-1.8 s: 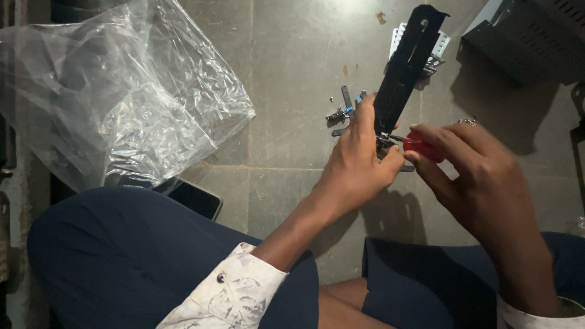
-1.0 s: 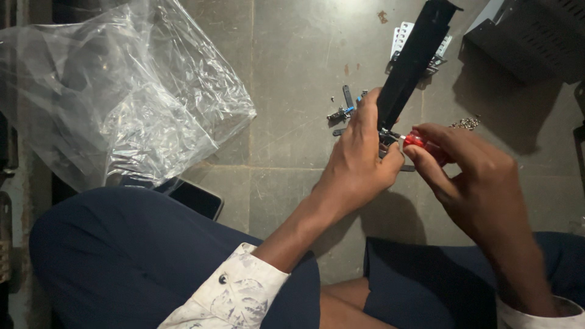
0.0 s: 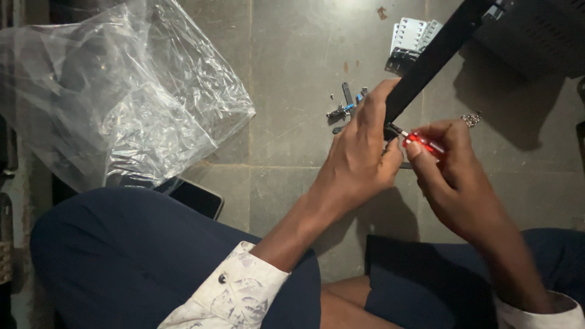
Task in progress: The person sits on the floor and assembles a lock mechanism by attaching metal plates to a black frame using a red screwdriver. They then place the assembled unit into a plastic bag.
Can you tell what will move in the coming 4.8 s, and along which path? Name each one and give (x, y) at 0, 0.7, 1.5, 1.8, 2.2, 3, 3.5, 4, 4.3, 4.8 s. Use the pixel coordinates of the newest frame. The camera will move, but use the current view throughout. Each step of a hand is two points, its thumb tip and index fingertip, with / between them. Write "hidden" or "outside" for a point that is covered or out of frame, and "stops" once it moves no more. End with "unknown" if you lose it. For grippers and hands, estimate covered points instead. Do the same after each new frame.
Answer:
black plastic frame: (430, 64) (432, 68) (426, 80) (431, 77) (428, 66) (438, 70) (440, 69) (437, 69) (444, 70) (419, 69)
red stubby screwdriver: (419, 144) (407, 145) (402, 152) (403, 147) (405, 147) (401, 143) (400, 142) (394, 142) stops
left hand: (395, 143)/(391, 77) (393, 145)/(396, 78) (392, 144)/(394, 82) (384, 145)/(393, 84) (386, 145)/(394, 77) (376, 142)/(395, 75) (373, 142)/(396, 72) (371, 144)/(391, 75) (378, 143)/(400, 74) (378, 144)/(382, 79)
right hand: (413, 147)/(417, 139) (419, 148)/(410, 154) (412, 140)/(400, 163) (401, 152)/(406, 148) (399, 153)/(398, 149) (403, 147)/(398, 150) (397, 151)/(405, 141) (399, 143)/(390, 147) (405, 143)/(404, 142) (389, 158)/(404, 146)

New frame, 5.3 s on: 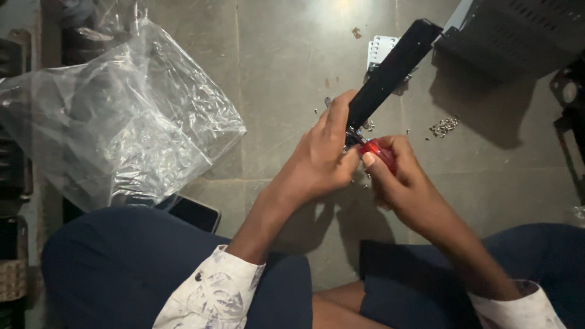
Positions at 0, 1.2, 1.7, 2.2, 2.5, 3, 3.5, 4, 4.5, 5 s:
black plastic frame: (386, 80) (405, 83) (400, 82) (398, 76) (404, 84) (401, 77) (398, 76) (402, 77) (350, 66) (357, 82)
red stubby screwdriver: (377, 154) (378, 159) (374, 148) (374, 145) (374, 155) (376, 148) (382, 153) (382, 152) (418, 135) (408, 155)
left hand: (354, 150)/(356, 91) (348, 152)/(364, 91) (351, 149)/(361, 88) (355, 148)/(362, 88) (350, 154)/(367, 94) (351, 151)/(364, 87) (354, 154)/(359, 88) (354, 151)/(362, 89) (355, 136)/(339, 94) (346, 124)/(357, 100)
right hand: (366, 153)/(366, 150) (389, 140)/(373, 171) (365, 155)/(380, 149) (372, 150)/(379, 147) (389, 142)/(372, 163) (369, 158)/(384, 146) (371, 158)/(378, 150) (376, 146)/(378, 149) (406, 134)/(401, 124) (379, 153)/(377, 129)

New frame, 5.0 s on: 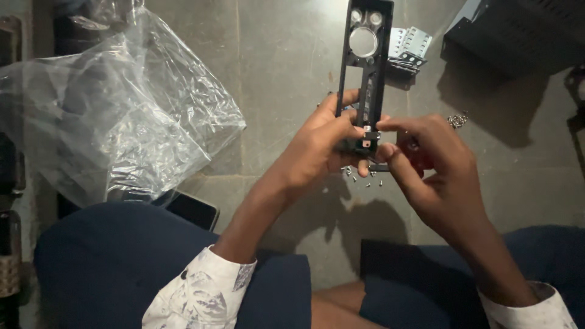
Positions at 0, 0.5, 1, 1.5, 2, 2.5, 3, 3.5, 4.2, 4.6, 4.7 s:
black plastic frame: (364, 75) (367, 81) (364, 84) (369, 79) (372, 76) (287, 61) (299, 62) (339, 61) (345, 69) (356, 68) (357, 67)
red stubby screwdriver: (416, 154) (411, 158) (406, 159) (418, 161) (420, 161) (405, 187) (403, 168) (434, 159) (434, 157) (426, 156) (427, 155)
small silver screw: hidden hidden hidden hidden hidden hidden (371, 166) (402, 142) (400, 131) hidden hidden
left hand: (352, 119)/(363, 95) (365, 130)/(364, 97) (362, 127)/(362, 98) (361, 123)/(366, 93) (352, 122)/(362, 87) (299, 89)/(295, 71) (317, 98)/(322, 75) (357, 119)/(355, 83) (381, 131)/(360, 87) (379, 135)/(367, 97) (380, 135)/(368, 98)
right hand: (385, 151)/(384, 125) (379, 152)/(381, 133) (379, 150)/(380, 132) (390, 154)/(382, 130) (396, 153)/(390, 129) (389, 189)/(385, 174) (379, 170)/(377, 162) (409, 147)/(405, 141) (401, 142)/(398, 134) (397, 145)/(404, 139) (397, 145)/(410, 137)

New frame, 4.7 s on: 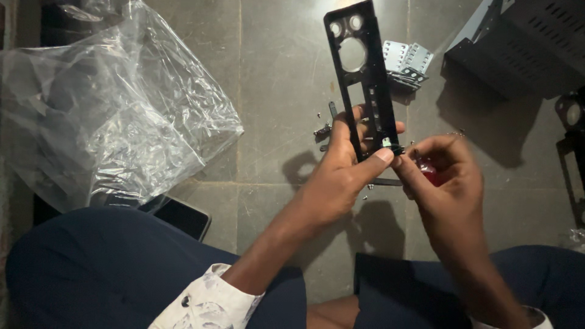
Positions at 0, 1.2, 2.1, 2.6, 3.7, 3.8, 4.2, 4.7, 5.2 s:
black plastic frame: (364, 80) (366, 83) (357, 95) (346, 97) (343, 83) (346, 84) (366, 84) (379, 88) (382, 87)
red stubby screwdriver: (430, 173) (408, 190) (404, 194) (402, 189) (399, 175) (399, 175) (399, 175) (403, 172) (396, 176)
left hand: (384, 150)/(372, 112) (382, 148)/(379, 119) (376, 157)/(372, 125) (368, 157)/(361, 126) (363, 147)/(353, 115) (364, 148)/(352, 116) (364, 157)/(361, 117) (362, 159)/(366, 118) (358, 159)/(363, 110)
right hand: (400, 160)/(413, 153) (395, 159)/(392, 162) (391, 161)/(390, 167) (397, 163)/(392, 162) (386, 187)/(385, 153) (386, 188)/(385, 154) (385, 183)/(391, 151) (388, 180)/(405, 158) (375, 182)/(399, 159)

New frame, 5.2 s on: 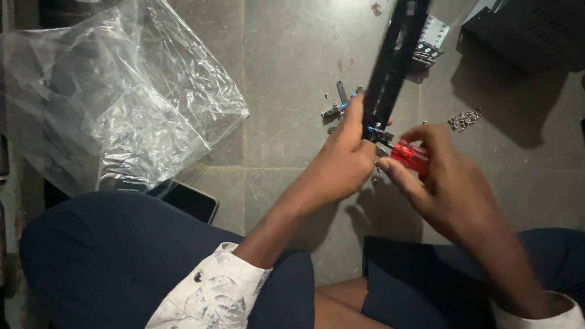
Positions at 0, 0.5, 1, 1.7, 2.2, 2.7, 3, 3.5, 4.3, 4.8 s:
black plastic frame: (392, 62) (399, 67) (404, 65) (398, 62) (401, 61) (411, 64) (404, 61) stops
red stubby screwdriver: (407, 156) (395, 161) (390, 165) (394, 155) (380, 159) (385, 158) (386, 152) (392, 152) (382, 153) (387, 147)
left hand: (367, 139)/(372, 88) (366, 105)/(383, 110) (370, 102)/(386, 108) (366, 98)/(385, 100) (366, 97)/(381, 98) (369, 98)/(385, 98) (368, 94)/(383, 97) (369, 92)/(387, 87) (372, 98)/(384, 92) (373, 94)/(385, 85)
right hand: (384, 163)/(409, 139) (374, 164)/(400, 144) (387, 147)/(378, 174) (377, 158)/(388, 153) (384, 138)/(376, 166) (391, 136)/(370, 164) (375, 152)/(385, 150) (379, 149)/(390, 147) (387, 144)/(384, 152) (375, 150)/(389, 144)

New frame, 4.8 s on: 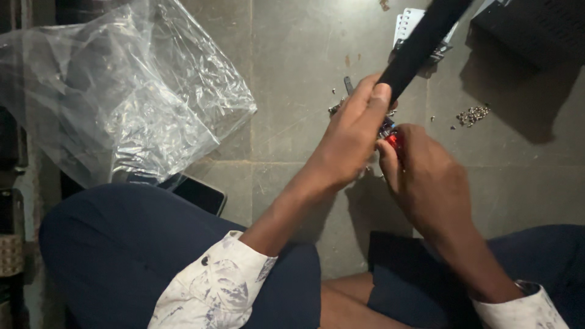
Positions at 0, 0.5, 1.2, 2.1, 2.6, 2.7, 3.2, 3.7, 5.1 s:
black plastic frame: (415, 53) (409, 52) (408, 47) (425, 48) (422, 33) (426, 32) (417, 37) (320, 44) (278, 48)
red stubby screwdriver: (394, 142) (402, 145) (404, 140) (399, 142) (397, 137) (403, 140) (395, 141) (430, 155) (440, 172)
left hand: (381, 87)/(393, 79) (380, 86)/(395, 77) (379, 78)/(397, 70) (383, 81)/(395, 72) (380, 76)/(395, 68) (381, 77)/(394, 69) (378, 74)/(392, 75) (349, 53)/(348, 58) (302, 41)/(306, 43)
right hand: (382, 144)/(396, 138) (383, 147)/(392, 146) (389, 138)/(404, 130) (393, 126)/(385, 141) (381, 140)/(397, 125) (389, 132)/(384, 137) (407, 126)/(383, 150) (422, 165)/(440, 151) outside

